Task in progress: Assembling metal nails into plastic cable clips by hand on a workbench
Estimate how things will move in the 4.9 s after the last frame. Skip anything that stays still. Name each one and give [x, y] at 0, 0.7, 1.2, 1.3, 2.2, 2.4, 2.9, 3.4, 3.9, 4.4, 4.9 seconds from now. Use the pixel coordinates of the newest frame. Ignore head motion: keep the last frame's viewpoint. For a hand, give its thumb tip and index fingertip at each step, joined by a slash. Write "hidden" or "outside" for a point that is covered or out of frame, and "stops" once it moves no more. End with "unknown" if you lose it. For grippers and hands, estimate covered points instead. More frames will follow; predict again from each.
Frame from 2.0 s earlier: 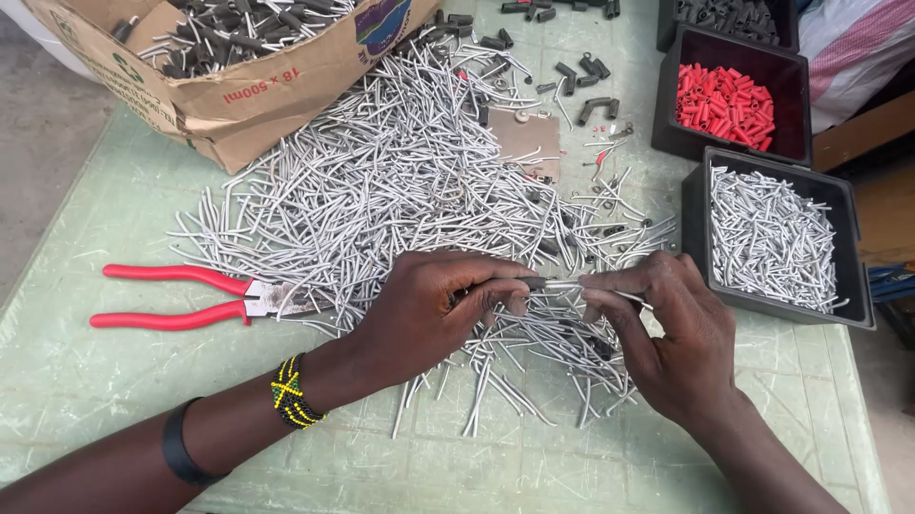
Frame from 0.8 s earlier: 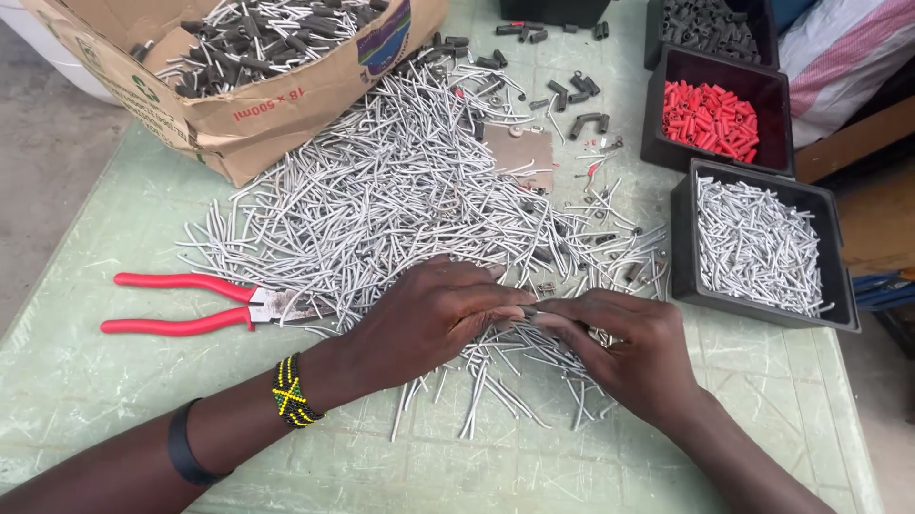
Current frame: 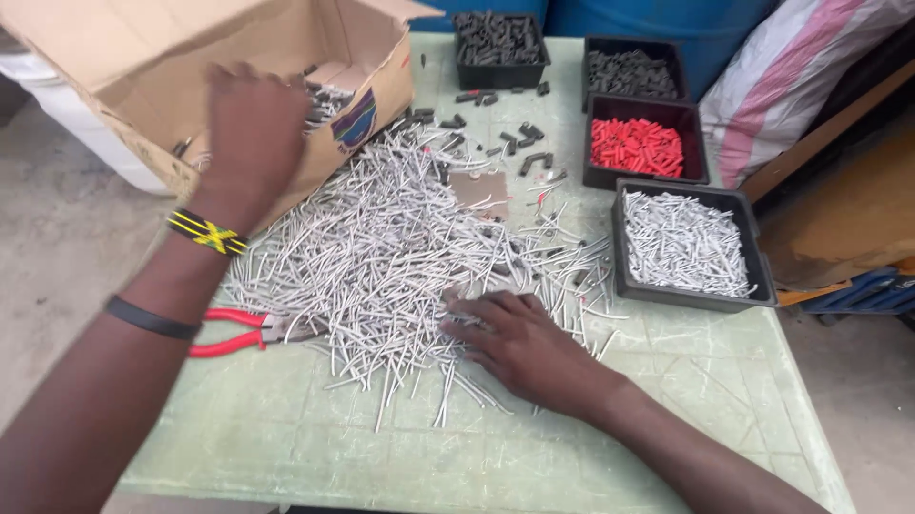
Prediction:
black plastic cable clip: [526, 166] hidden hidden hidden [437, 297] [450, 307] [447, 311] [430, 318] [421, 308] [439, 322] [270, 119]
silver metal nail: hidden hidden [477, 270] [471, 271] [463, 294] [461, 302] [467, 311] [467, 318] [458, 304] [457, 312] [294, 114]
left hand: [279, 120]/[287, 104] [526, 159]/[520, 146] [430, 263]/[444, 252] [426, 276]/[439, 261] [437, 302]/[442, 279] [448, 309]/[444, 285] [451, 318]/[449, 296] [442, 317]/[444, 305] [438, 307]/[441, 296] [434, 317]/[448, 311] [280, 122]/[296, 107]
right hand: [465, 356]/[441, 328] [476, 326]/[474, 327] [502, 283]/[490, 278] [489, 278]/[482, 272] [484, 300]/[483, 291] [475, 307]/[467, 297] [466, 327]/[463, 299] [468, 341]/[459, 301] [474, 327]/[470, 292] [467, 327]/[460, 317] [469, 328]/[461, 318]

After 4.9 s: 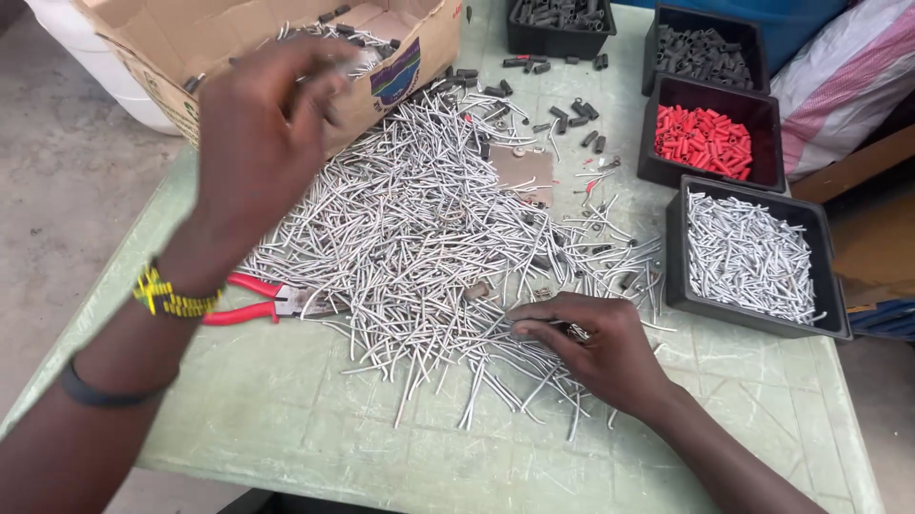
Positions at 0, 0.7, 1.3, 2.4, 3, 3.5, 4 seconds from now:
black plastic cable clip: [558, 113] [558, 113] hidden [464, 237] [480, 259] [489, 281] [493, 275]
silver metal nail: hidden hidden hidden [558, 247] [523, 275] [515, 289] [525, 287]
left hand: [334, 72]/[354, 56] [535, 122]/[549, 101] [538, 106]/[564, 101] [448, 245]/[467, 225] [476, 262]/[487, 242] [477, 288]/[508, 265] [483, 287]/[505, 263]
right hand: [519, 333]/[510, 321] [559, 304]/[540, 282] [541, 350]/[502, 329] [580, 264]/[577, 249] [549, 282]/[552, 274] [538, 294]/[528, 279] [551, 300]/[535, 288]

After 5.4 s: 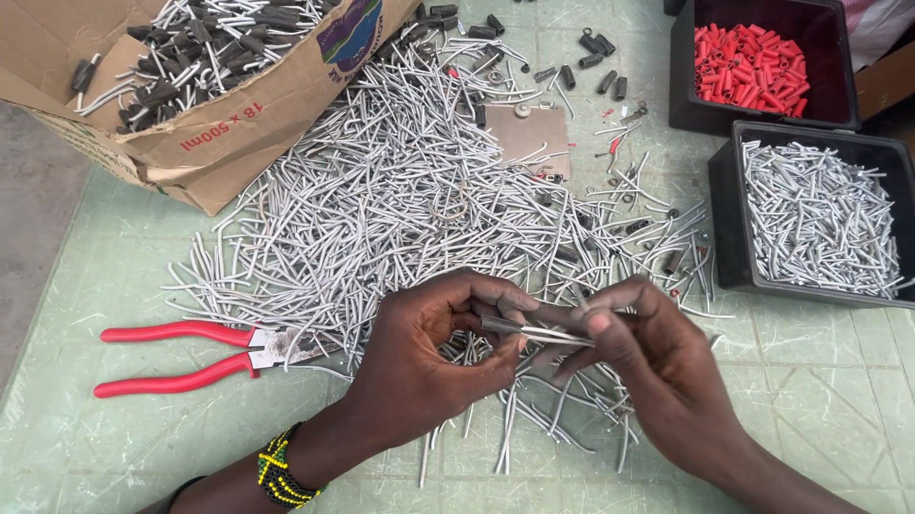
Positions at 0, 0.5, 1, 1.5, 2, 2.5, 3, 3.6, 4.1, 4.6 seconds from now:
black plastic cable clip: [502, 327] [501, 314] [508, 332] [504, 347] [515, 322] hidden hidden hidden hidden hidden
silver metal nail: [555, 336] [553, 321] [544, 333] [533, 350] [551, 329] hidden hidden hidden hidden hidden
left hand: [527, 350]/[531, 306] [521, 338]/[511, 303] [527, 345]/[521, 324] [536, 372]/[534, 345] [533, 345]/[532, 316] [203, 88]/[206, 19] outside outside outside outside
right hand: [596, 323]/[582, 324] [595, 325]/[587, 327] [574, 340]/[568, 330] [558, 363]/[556, 354] [590, 354]/[580, 331] [560, 406]/[561, 390] [549, 384]/[542, 367] [483, 417]/[450, 377] [488, 434]/[446, 398] [510, 400]/[485, 402]

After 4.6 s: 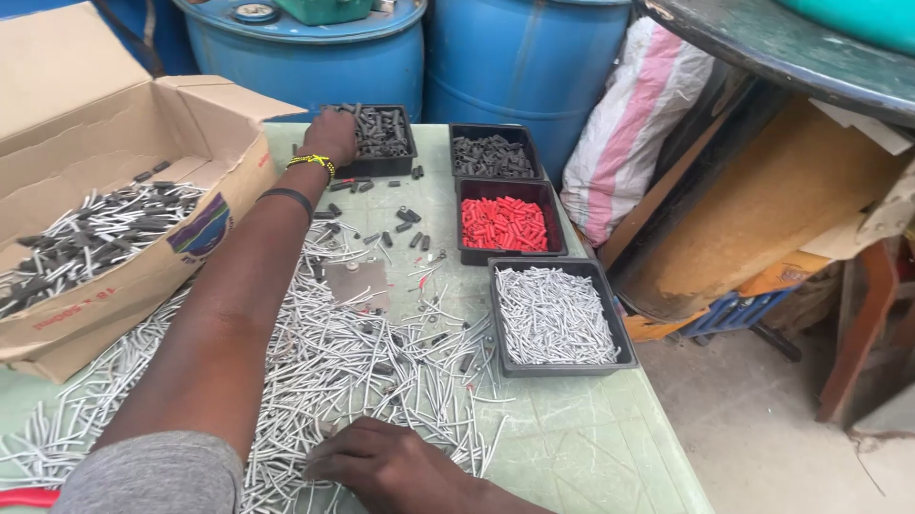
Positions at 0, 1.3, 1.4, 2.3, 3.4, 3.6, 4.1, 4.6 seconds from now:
black plastic cable clip: hidden hidden hidden [331, 390] [320, 380] [315, 379] [312, 375] [332, 391]
silver metal nail: hidden hidden hidden [393, 353] [365, 387] [366, 385] [370, 365] [363, 389]
left hand: [351, 150]/[344, 135] [325, 126]/[349, 113] [331, 123]/[344, 124] [320, 398]/[336, 378] [316, 391]/[335, 365] [310, 386]/[330, 364] [305, 385]/[325, 362] [327, 398]/[340, 372]
right hand: [335, 471]/[309, 474] [379, 447]/[304, 433] [367, 444]/[309, 437] [406, 372]/[396, 340] [377, 399]/[361, 378] [383, 392]/[374, 366] [395, 368]/[384, 354] [374, 393]/[364, 390]

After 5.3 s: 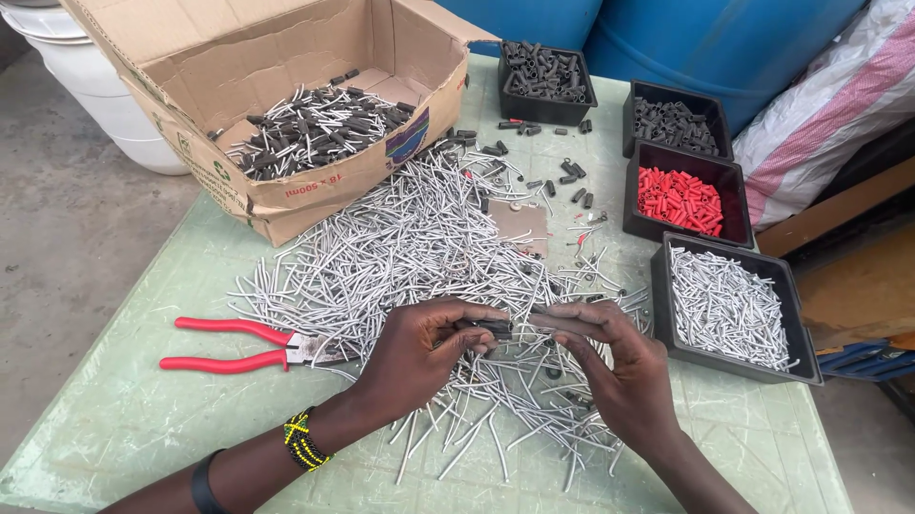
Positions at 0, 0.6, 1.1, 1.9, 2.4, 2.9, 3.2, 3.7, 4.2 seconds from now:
black plastic cable clip: [496, 327] [497, 332] [497, 333] [506, 348] [560, 282] outside hidden hidden hidden
black plastic cable clip: hidden hidden hidden hidden [468, 294] [484, 321] [479, 314] [490, 304] [465, 288]
silver metal nail: [529, 327] [529, 340] [527, 342] [531, 298] [534, 272] outside hidden hidden hidden
left hand: [484, 329]/[508, 315] [487, 333]/[508, 321] [485, 337]/[509, 323] [494, 347]/[513, 331] [463, 305]/[476, 284] [474, 325]/[491, 309] [464, 316]/[484, 301] [456, 308]/[496, 287] [463, 292]/[476, 277]
right hand: [561, 336]/[555, 314] [550, 353]/[531, 323] [555, 356]/[541, 350] [523, 371]/[523, 349] [577, 293]/[574, 277] outside [444, 117]/[438, 105] [532, 340]/[524, 301] [503, 302]/[497, 282]

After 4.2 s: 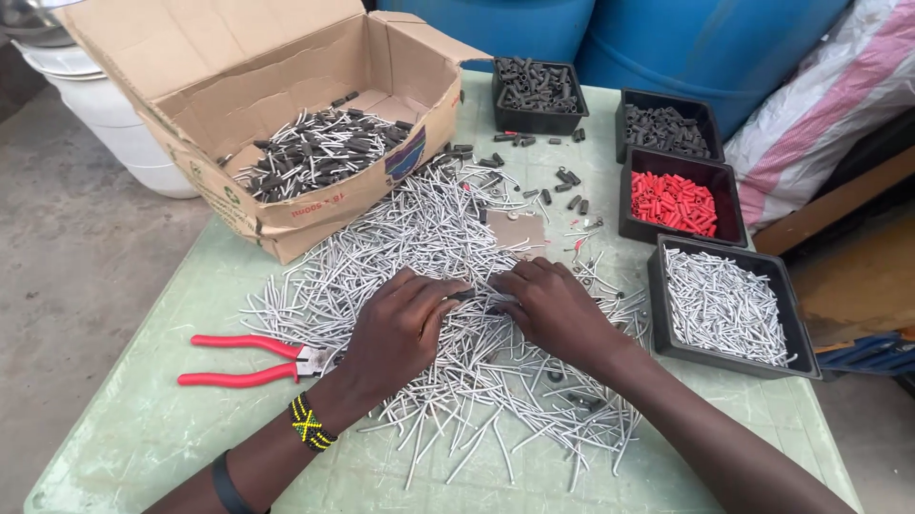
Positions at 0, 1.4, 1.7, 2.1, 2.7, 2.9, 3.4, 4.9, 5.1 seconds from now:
black plastic cable clip: [462, 294] [482, 306] [501, 328] [485, 337] [479, 333] [473, 325] [462, 314] [472, 319] [477, 321]
silver metal nail: hidden [509, 313] [506, 318] [502, 324] [496, 333] [499, 331] [504, 326] stops
left hand: [460, 298]/[472, 283] [471, 308]/[486, 295] [492, 331]/[503, 320] [495, 343]/[495, 327] [490, 340]/[493, 322] [484, 337]/[487, 320] [480, 324]/[483, 308] [489, 324]/[491, 317] [489, 328]/[495, 318]
right hand: [502, 307]/[496, 288] [528, 316]/[515, 312] [523, 332]/[512, 332] [506, 353]/[495, 333] [509, 349]/[498, 330] [504, 350]/[498, 316] [510, 330]/[508, 320] [520, 326]/[517, 325] [517, 330]/[506, 321]

